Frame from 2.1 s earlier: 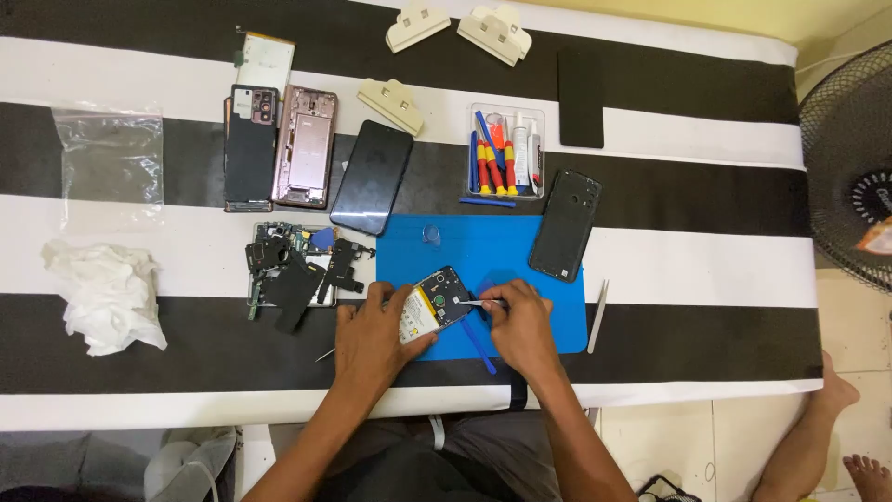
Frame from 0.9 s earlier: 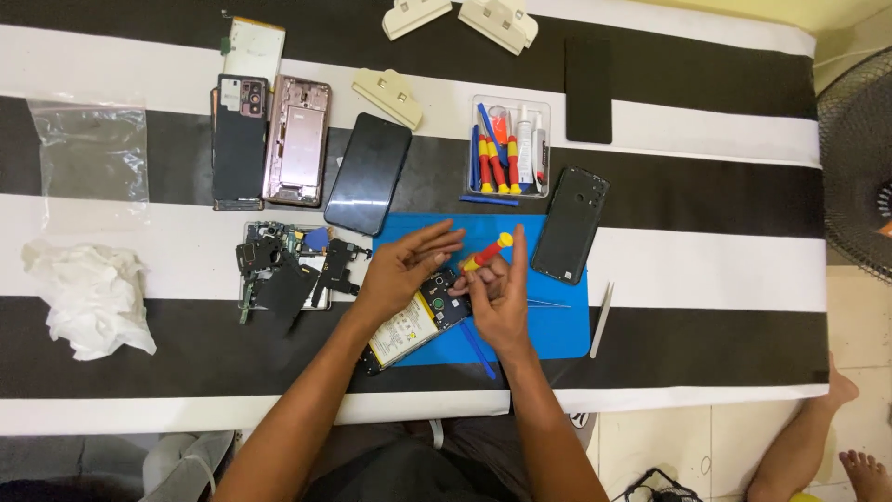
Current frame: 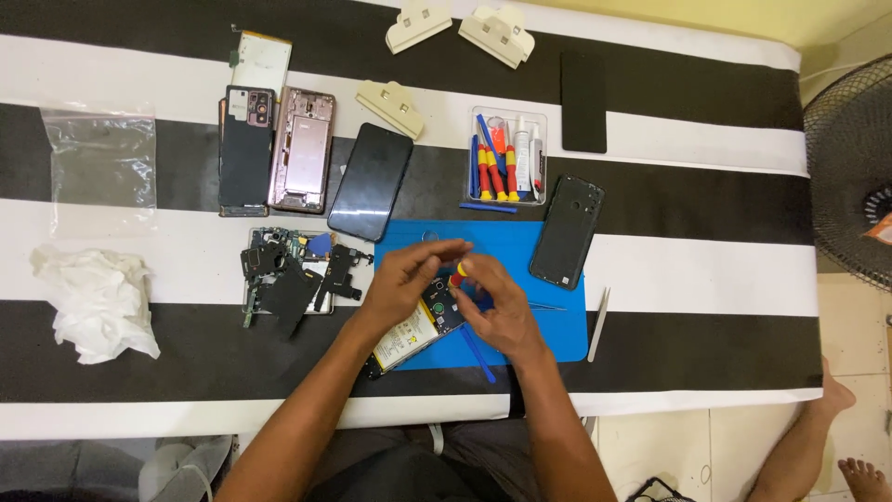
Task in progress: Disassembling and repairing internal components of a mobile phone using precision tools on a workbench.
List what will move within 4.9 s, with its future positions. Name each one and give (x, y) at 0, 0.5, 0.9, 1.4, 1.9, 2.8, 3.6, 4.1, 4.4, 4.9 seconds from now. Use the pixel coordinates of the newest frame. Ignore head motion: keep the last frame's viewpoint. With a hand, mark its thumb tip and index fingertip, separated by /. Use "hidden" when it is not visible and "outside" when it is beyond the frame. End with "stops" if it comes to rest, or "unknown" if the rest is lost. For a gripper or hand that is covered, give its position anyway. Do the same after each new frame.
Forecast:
left hand: (440, 253)/(465, 236) (467, 294)/(477, 283) (459, 291)/(448, 280) (465, 282)/(458, 286) (450, 284)/(468, 281) (470, 301)/(469, 268) (452, 283)/(466, 281) (459, 295)/(447, 268) (455, 294)/(446, 276) (456, 280)/(464, 282)
right hand: (455, 293)/(462, 255) (468, 292)/(458, 275) (456, 294)/(450, 285) (452, 292)/(449, 285) (461, 290)/(462, 279) (457, 294)/(458, 282) stops

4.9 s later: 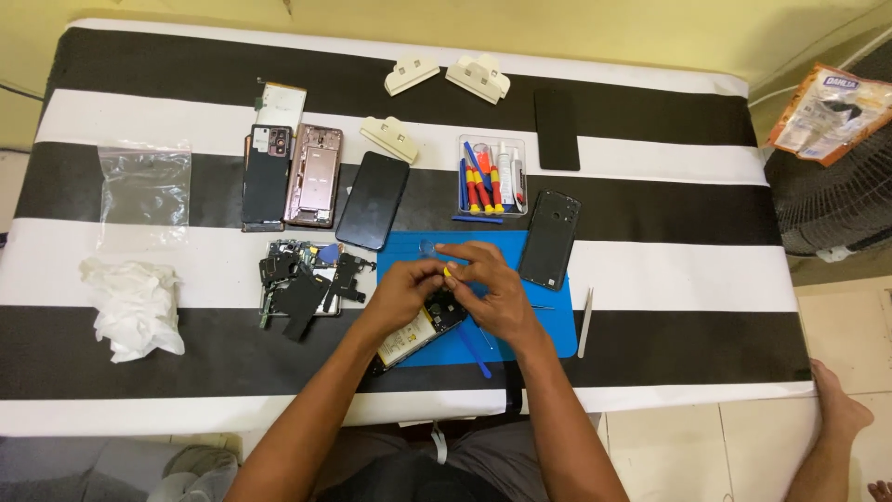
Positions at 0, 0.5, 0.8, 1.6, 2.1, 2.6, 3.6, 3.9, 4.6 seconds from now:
red and yellow precision screwdriver: (446, 275) (446, 274) (445, 274) (444, 274) (444, 274) (438, 274) (385, 295) stops
fine-tipped metal tweezers: (538, 307) (538, 307) (538, 307) (538, 307) (538, 307) (538, 307) (538, 307) (497, 305) (479, 305)
left hand: (450, 279)/(457, 280) (453, 292)/(445, 275) (451, 293)/(441, 272) (454, 285)/(454, 272) (453, 278)/(465, 271) (444, 285)/(450, 272) (393, 298)/(387, 274) stops
right hand: (447, 279)/(444, 272) (448, 280)/(444, 273) (445, 281)/(442, 274) (445, 280)/(443, 275) (440, 278)/(440, 274) (440, 278)/(434, 271) (477, 348)/(486, 346) (497, 315)/(493, 300) (490, 314)/(484, 315)

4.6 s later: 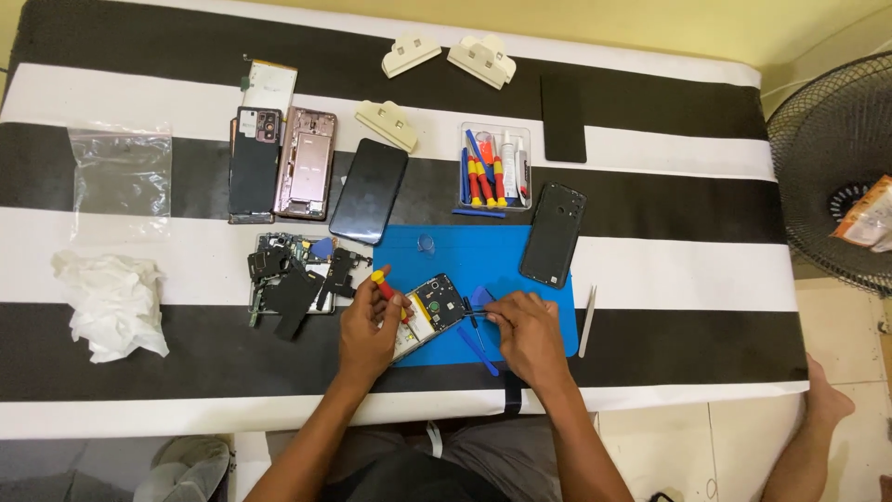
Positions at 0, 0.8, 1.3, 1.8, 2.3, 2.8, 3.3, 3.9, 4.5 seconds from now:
red and yellow precision screwdriver: (387, 291) (388, 291) (390, 289) (393, 284) (393, 285) (394, 284) (394, 284) (389, 283) (455, 238)
fine-tipped metal tweezers: (484, 311) (481, 310) (474, 303) (467, 301) (478, 295) (472, 278) (472, 273) (484, 267) (529, 293)
left hand: (395, 296)/(388, 271) (395, 297)/(389, 272) (398, 295)/(390, 269) (402, 289)/(395, 269) (403, 291)/(394, 276) (404, 292)/(396, 273) (404, 292)/(396, 272) (402, 290)/(393, 267) (466, 270)/(454, 236)
right hand: (490, 312)/(484, 313) (486, 313)/(479, 312) (474, 301)/(470, 300) (472, 302)/(469, 303) (482, 294)/(478, 295) (476, 278)/(472, 280) (472, 273)/(468, 275) (481, 270)/(476, 266) (442, 239)/(442, 210)

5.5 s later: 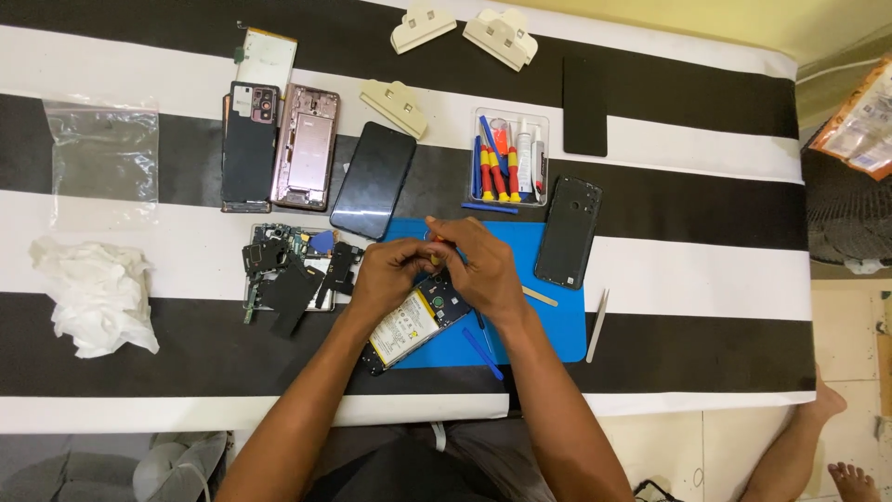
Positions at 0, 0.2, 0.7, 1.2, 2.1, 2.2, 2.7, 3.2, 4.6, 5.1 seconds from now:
red and yellow precision screwdriver: (435, 248) (434, 248) (421, 258) (423, 255) (435, 258) (432, 255) (428, 256) (431, 254) (423, 250) (369, 279)
fine-tipped metal tweezers: (531, 293) (531, 293) (531, 293) (531, 293) (531, 293) (531, 293) (531, 293) (531, 293) hidden (510, 280)
left hand: (437, 260)/(444, 252) (436, 261)/(442, 256) (431, 263)/(446, 258) (441, 271)/(441, 256) (443, 272)/(443, 263) (453, 286)/(433, 261) (435, 263)/(441, 262) (460, 278)/(450, 249) (435, 264)/(433, 244) (382, 279)/(374, 271)
right hand: (427, 243)/(426, 226) (426, 244)/(425, 227) (433, 250)/(417, 248) (434, 265)/(426, 256) (443, 265)/(441, 265) (445, 265)/(441, 262) (441, 266)/(433, 258) (443, 262)/(434, 252) (499, 271)/(499, 250) (525, 290)/(522, 284)

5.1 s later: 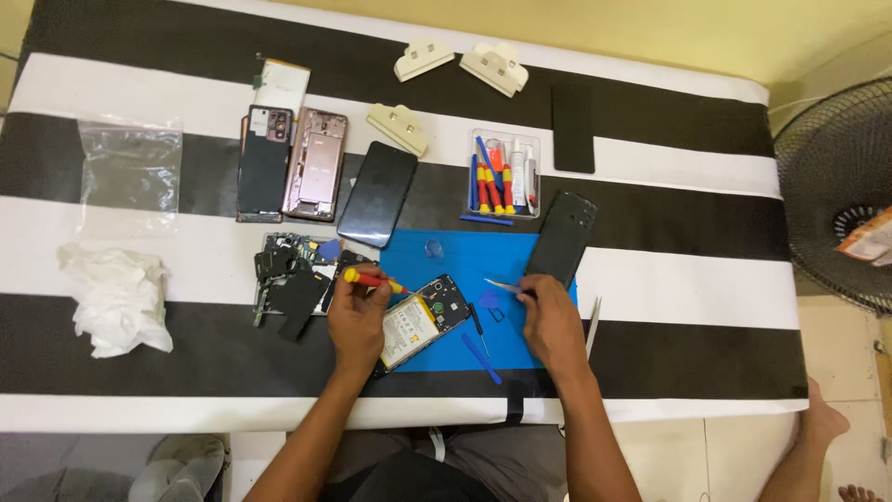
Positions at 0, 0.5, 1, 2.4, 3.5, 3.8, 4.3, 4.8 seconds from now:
fine-tipped metal tweezers: (507, 287) (456, 282) stops
right hand: (521, 294)/(519, 289) (460, 283)/(454, 276) (456, 285)/(453, 285) (458, 279)/(454, 285) (458, 278)/(453, 282) (458, 278)/(453, 285) stops

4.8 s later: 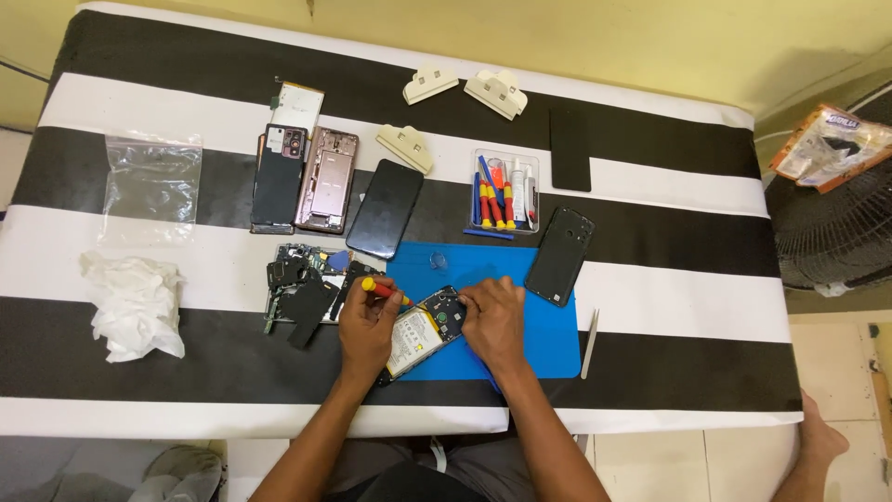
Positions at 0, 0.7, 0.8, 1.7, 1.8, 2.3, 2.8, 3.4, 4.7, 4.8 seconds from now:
red and yellow precision screwdriver: (383, 290) (383, 290) (383, 291) (385, 292) (386, 291) (384, 291) (422, 367) (402, 339) (394, 287) (394, 286)
fine-tipped metal tweezers: (456, 296) (454, 297) (453, 298) (500, 285) (516, 273) (526, 254) (499, 282) (493, 291) (507, 298) (513, 303)
left hand: (398, 293)/(392, 285) (399, 293)/(392, 285) (399, 293)/(392, 285) (400, 292)/(394, 286) (401, 292)/(394, 286) (398, 292)/(392, 288) (434, 369)/(430, 359) (414, 343)/(408, 332) (409, 288)/(399, 285) (408, 288)/(399, 285)
right hand: (460, 291)/(460, 300) (469, 292)/(454, 300) (467, 293)/(455, 303) (507, 284)/(501, 293) (529, 276)/(527, 285) (539, 255)/(530, 262) (513, 284)/(507, 284) (509, 296)/(498, 295) (511, 307)/(511, 298) (514, 311)/(512, 302)

